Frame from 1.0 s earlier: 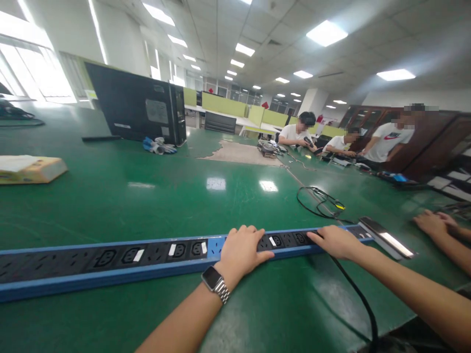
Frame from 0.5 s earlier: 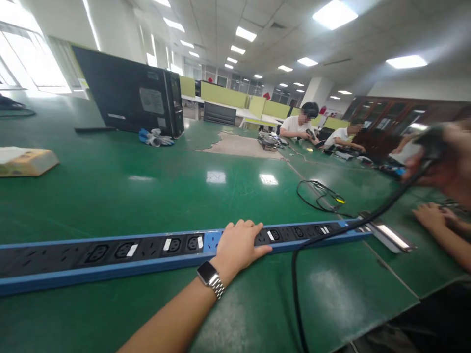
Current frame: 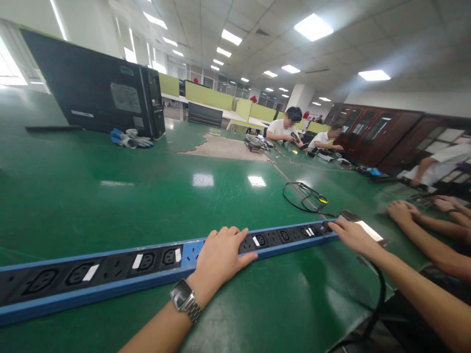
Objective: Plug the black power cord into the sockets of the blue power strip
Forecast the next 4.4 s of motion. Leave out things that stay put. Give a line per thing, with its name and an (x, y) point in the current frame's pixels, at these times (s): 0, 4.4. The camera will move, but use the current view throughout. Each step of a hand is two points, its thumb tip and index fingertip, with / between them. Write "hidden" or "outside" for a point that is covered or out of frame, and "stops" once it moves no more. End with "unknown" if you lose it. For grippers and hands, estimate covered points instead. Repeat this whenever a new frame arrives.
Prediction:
black power cord with plug: (331, 227) (337, 189)
left hand: (256, 253)/(249, 231) (169, 283)/(177, 243)
right hand: (331, 221)/(334, 230) (345, 190)/(338, 191)

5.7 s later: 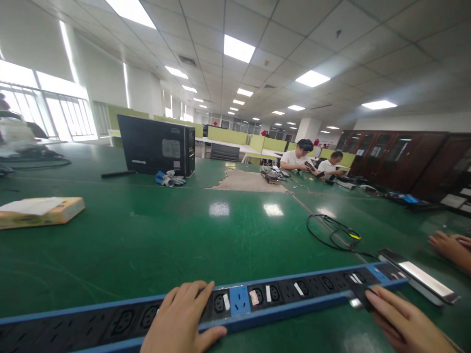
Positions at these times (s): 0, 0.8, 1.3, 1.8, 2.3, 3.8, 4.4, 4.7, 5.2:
black power cord with plug: (363, 294) (287, 263) (302, 286) (300, 284) (295, 284) (292, 290) (285, 280) (246, 298) (253, 293)
right hand: (359, 281)/(365, 302) (291, 259)/(285, 258) (302, 279)/(298, 279) (294, 269)/(298, 282) (292, 271)/(297, 282) (295, 283)/(300, 313) (295, 277)/(290, 303) (254, 288)/(250, 320) (260, 290)/(254, 317)

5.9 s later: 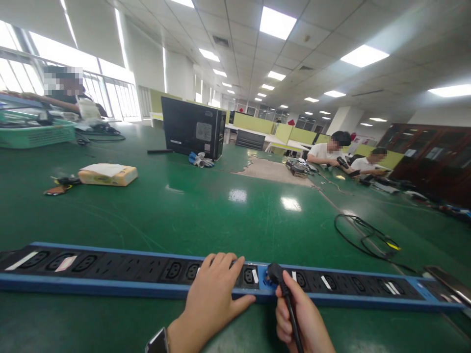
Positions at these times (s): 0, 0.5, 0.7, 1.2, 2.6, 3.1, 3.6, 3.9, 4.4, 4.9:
black power cord with plug: (275, 275) (268, 278) (268, 278) (271, 288) (141, 182) (163, 206) (184, 229) (203, 265) (210, 271) (213, 277)
left hand: (251, 297)/(246, 262) (248, 298)/(247, 261) (248, 289)/(252, 263) (284, 301)/(273, 280) (166, 193)/(152, 170) unknown
right hand: (282, 270)/(274, 294) (273, 272)/(266, 297) (270, 273)/(268, 304) (273, 269)/(279, 296) (280, 336)/(270, 302) unknown

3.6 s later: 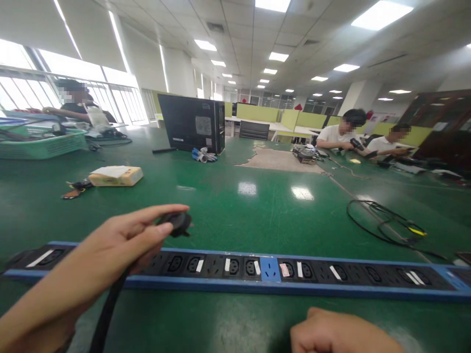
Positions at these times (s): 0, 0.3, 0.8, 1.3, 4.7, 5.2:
black power cord with plug: (175, 223) (202, 257) (210, 263) (214, 268) (208, 263) (209, 262)
left hand: (175, 223)/(182, 208) (210, 256)/(214, 248) (213, 263)/(214, 259) (214, 269)/(212, 264) (210, 262)/(214, 254) (209, 263)/(212, 254)

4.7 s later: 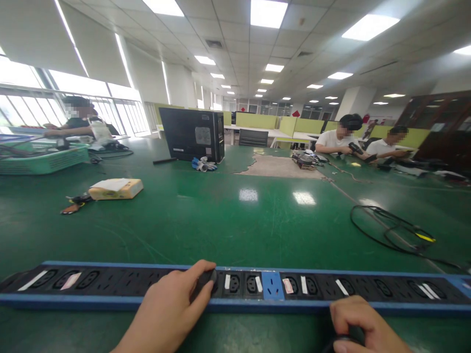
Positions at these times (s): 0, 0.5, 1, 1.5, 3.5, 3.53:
black power cord with plug: (207, 281) (208, 280) (212, 284) (215, 282) (279, 224) (282, 228)
left hand: (209, 280)/(214, 270) (208, 281)/(212, 271) (212, 286)/(216, 276) (213, 285)/(216, 275) (301, 240)/(277, 211) (305, 243)/(279, 213)

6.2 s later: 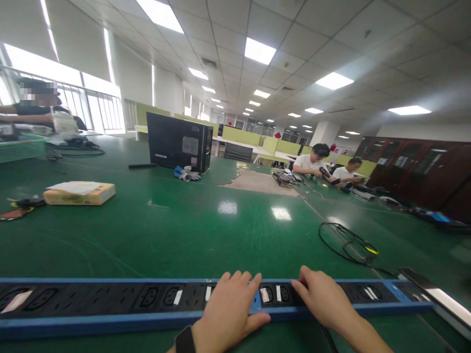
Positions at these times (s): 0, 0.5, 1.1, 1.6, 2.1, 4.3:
black power cord with plug: (302, 291) (381, 291) (358, 293) (356, 291) (416, 281) (395, 285)
right hand: (300, 276)/(306, 287) (368, 280)/(375, 293) (349, 283)/(360, 295) (347, 284)/(355, 294) (412, 270)/(411, 275) (386, 279)/(394, 288)

